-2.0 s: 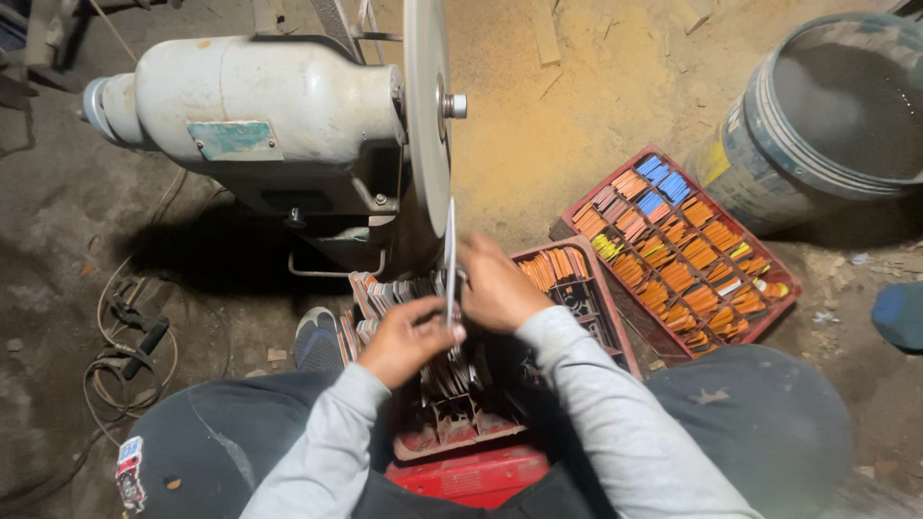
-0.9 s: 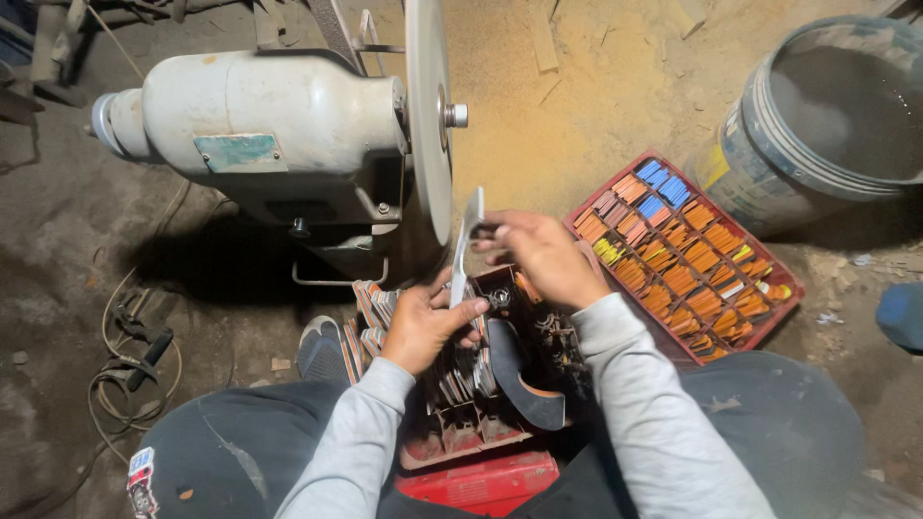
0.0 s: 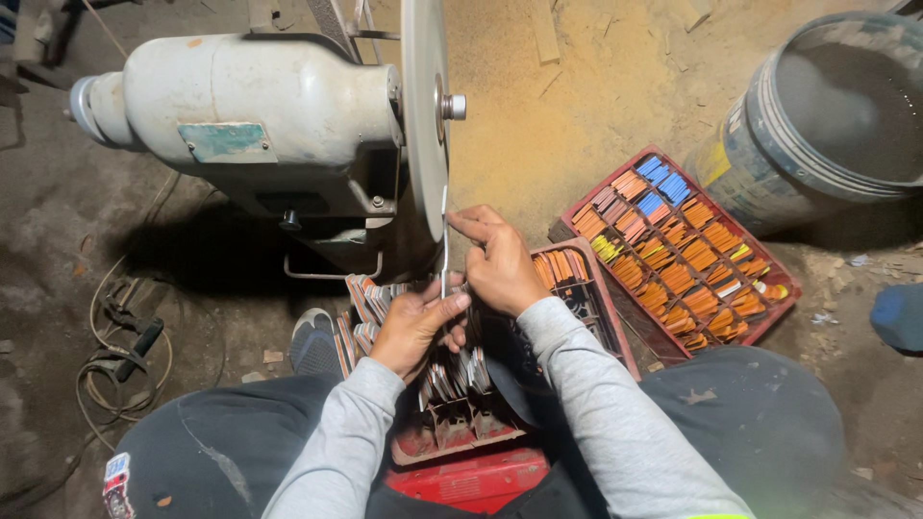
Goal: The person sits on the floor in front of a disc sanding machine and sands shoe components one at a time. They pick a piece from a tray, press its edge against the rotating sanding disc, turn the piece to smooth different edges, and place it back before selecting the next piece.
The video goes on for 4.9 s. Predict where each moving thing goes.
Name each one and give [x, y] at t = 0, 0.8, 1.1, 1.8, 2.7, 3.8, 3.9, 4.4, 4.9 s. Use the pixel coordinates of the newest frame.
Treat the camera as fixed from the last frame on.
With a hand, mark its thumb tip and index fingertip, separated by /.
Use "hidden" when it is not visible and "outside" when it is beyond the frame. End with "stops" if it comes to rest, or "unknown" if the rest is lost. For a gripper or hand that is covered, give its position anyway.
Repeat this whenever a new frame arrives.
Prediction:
white curved shoe piece: [446, 245] [446, 215] [447, 225] [448, 277] [452, 256] [443, 287] [433, 289] [450, 279] [447, 220]
left hand: [462, 301]/[465, 283] [466, 273]/[462, 255] [465, 281]/[462, 265] [464, 332]/[432, 302] [473, 312]/[463, 289] [462, 347]/[446, 308] [445, 336]/[409, 291] [453, 329]/[424, 290] [468, 272]/[462, 261]
right hand: [481, 250]/[450, 218] [482, 214]/[450, 182] [480, 222]/[451, 194] [485, 271]/[469, 259] [477, 249]/[458, 242] [477, 274]/[463, 265] [488, 282]/[476, 282] [521, 246]/[492, 235] [485, 231]/[451, 197]

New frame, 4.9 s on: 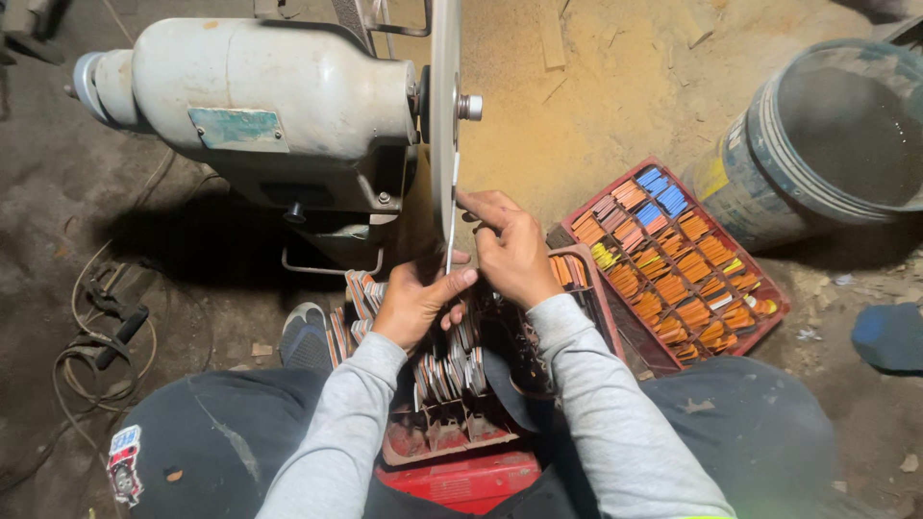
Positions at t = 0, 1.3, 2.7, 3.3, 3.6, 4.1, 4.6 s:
white curved shoe piece: [451, 219] [467, 220] [469, 232] [453, 235] [447, 300] [461, 268] [453, 224]
left hand: [470, 273]/[464, 261] [472, 290]/[455, 255] [471, 302]/[463, 272] [458, 306]/[459, 286] [433, 364]/[427, 318] [456, 342]/[447, 298] [459, 293]/[459, 267]
right hand: [489, 232]/[457, 196] [486, 235]/[476, 205] [485, 240]/[472, 211] [458, 264]/[455, 206] [480, 309]/[455, 278] [492, 268]/[470, 235] [474, 239]/[456, 186]

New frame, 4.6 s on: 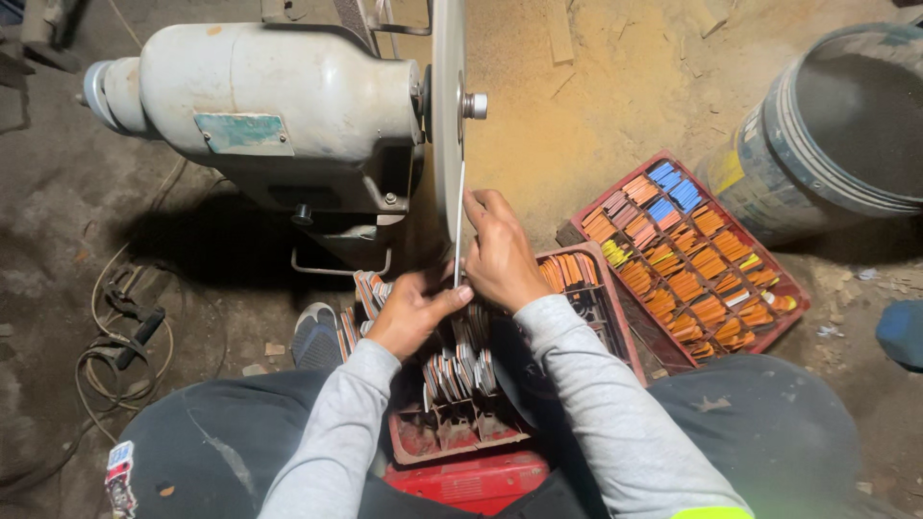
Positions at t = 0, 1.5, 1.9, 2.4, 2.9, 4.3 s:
white curved shoe piece: [460, 223] [461, 219] [456, 282] [489, 303] [458, 222] [515, 378]
left hand: [467, 293]/[467, 267] [464, 279]/[467, 262] [466, 351]/[464, 316] [465, 361]/[458, 315] [464, 286]/[466, 263] [489, 367]/[485, 325]
right hand: [482, 239]/[462, 185] [480, 236]/[464, 184] [482, 297]/[459, 259] [523, 325]/[495, 287] [476, 234]/[462, 189] [581, 328]/[580, 317]

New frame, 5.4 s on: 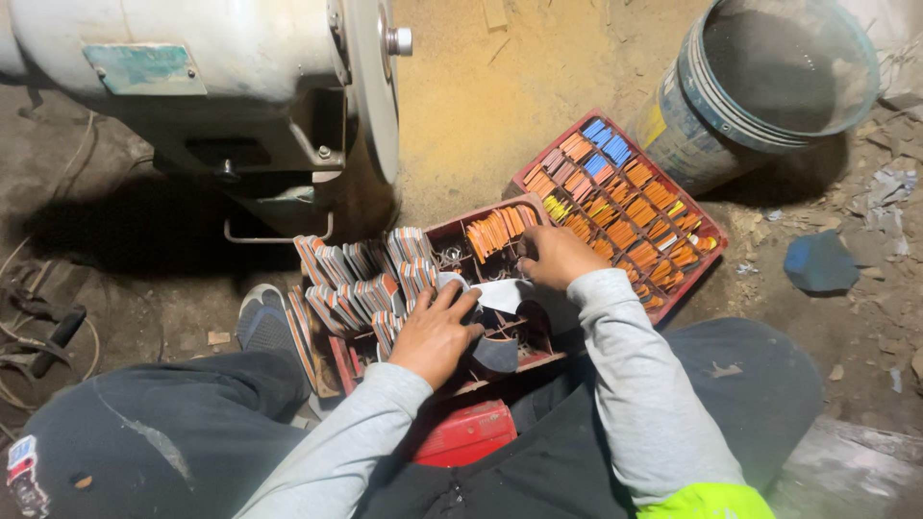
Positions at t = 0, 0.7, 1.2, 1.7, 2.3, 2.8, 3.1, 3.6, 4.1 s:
dark gray curved shoe piece: [473, 329] [451, 241] [396, 184] [397, 181] [420, 223] [398, 176] [396, 201] [416, 245] [399, 178]
left hand: [471, 339]/[479, 330] [447, 283]/[413, 225] [419, 239]/[409, 233] [419, 245]/[411, 234] [425, 282]/[407, 247] [412, 232]/[411, 231] [411, 271]/[419, 254] [403, 304]/[382, 261] [418, 246]/[411, 236]
right hand: [522, 265]/[528, 252] [459, 216]/[462, 209] [424, 179]/[404, 147] [425, 185]/[401, 151] [438, 201]/[430, 208] [421, 182]/[400, 136] [419, 213]/[401, 167] [447, 230]/[421, 218] [420, 188]/[403, 139]

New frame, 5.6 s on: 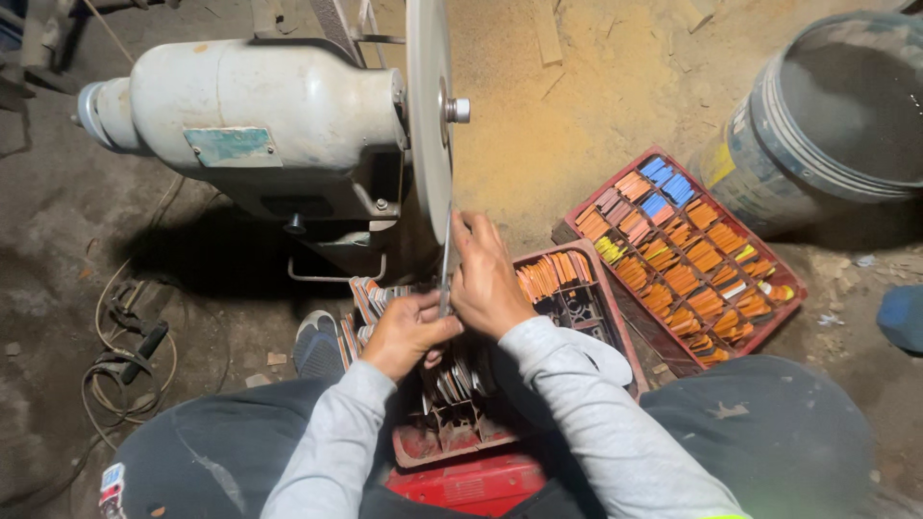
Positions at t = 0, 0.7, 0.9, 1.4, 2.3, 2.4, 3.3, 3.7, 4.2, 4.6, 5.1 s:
dark gray curved shoe piece: [447, 257] [474, 331] [475, 298] [449, 241] [462, 249] [452, 248] [455, 293] [453, 260] [456, 271] [463, 246] [454, 257]
left hand: [458, 326]/[464, 307] [481, 368]/[454, 297] [478, 333]/[456, 291] [454, 260]/[464, 252] [469, 300]/[463, 276] [457, 279]/[464, 264] [452, 336]/[431, 299] [457, 275]/[467, 261] [462, 304]/[469, 290] [471, 297]/[465, 283] [454, 282]/[459, 287]
right hand: [468, 267]/[455, 215] [501, 317]/[497, 287] [503, 254]/[495, 252] [481, 226]/[453, 190] [492, 248]/[472, 232] [483, 236]/[460, 213] [492, 287]/[481, 285] [476, 235]/[454, 210] [477, 259]/[465, 251] [482, 240]/[474, 230] [474, 233]/[459, 210]

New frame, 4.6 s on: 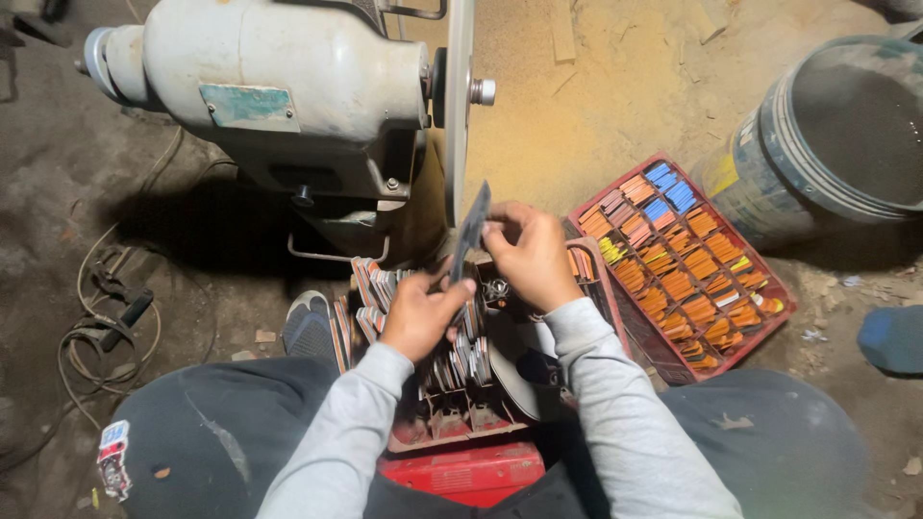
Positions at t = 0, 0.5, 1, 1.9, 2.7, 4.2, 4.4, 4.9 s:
dark gray curved shoe piece: [469, 234] [459, 243] [471, 248] [454, 282] [458, 238] [460, 242] [461, 238] [454, 268]
left hand: [472, 285]/[467, 271] [458, 268]/[462, 274] [469, 295]/[457, 272] [449, 324]/[433, 288] [462, 244]/[465, 249] [463, 264]/[464, 258] [460, 256]/[463, 259] [442, 311]/[417, 275]
right hand: [489, 229]/[481, 218] [481, 220]/[469, 196] [496, 236]/[481, 236] [496, 274]/[474, 267] [480, 206]/[465, 181] [475, 210]/[469, 193] [471, 206]/[463, 187] [484, 274]/[479, 270]

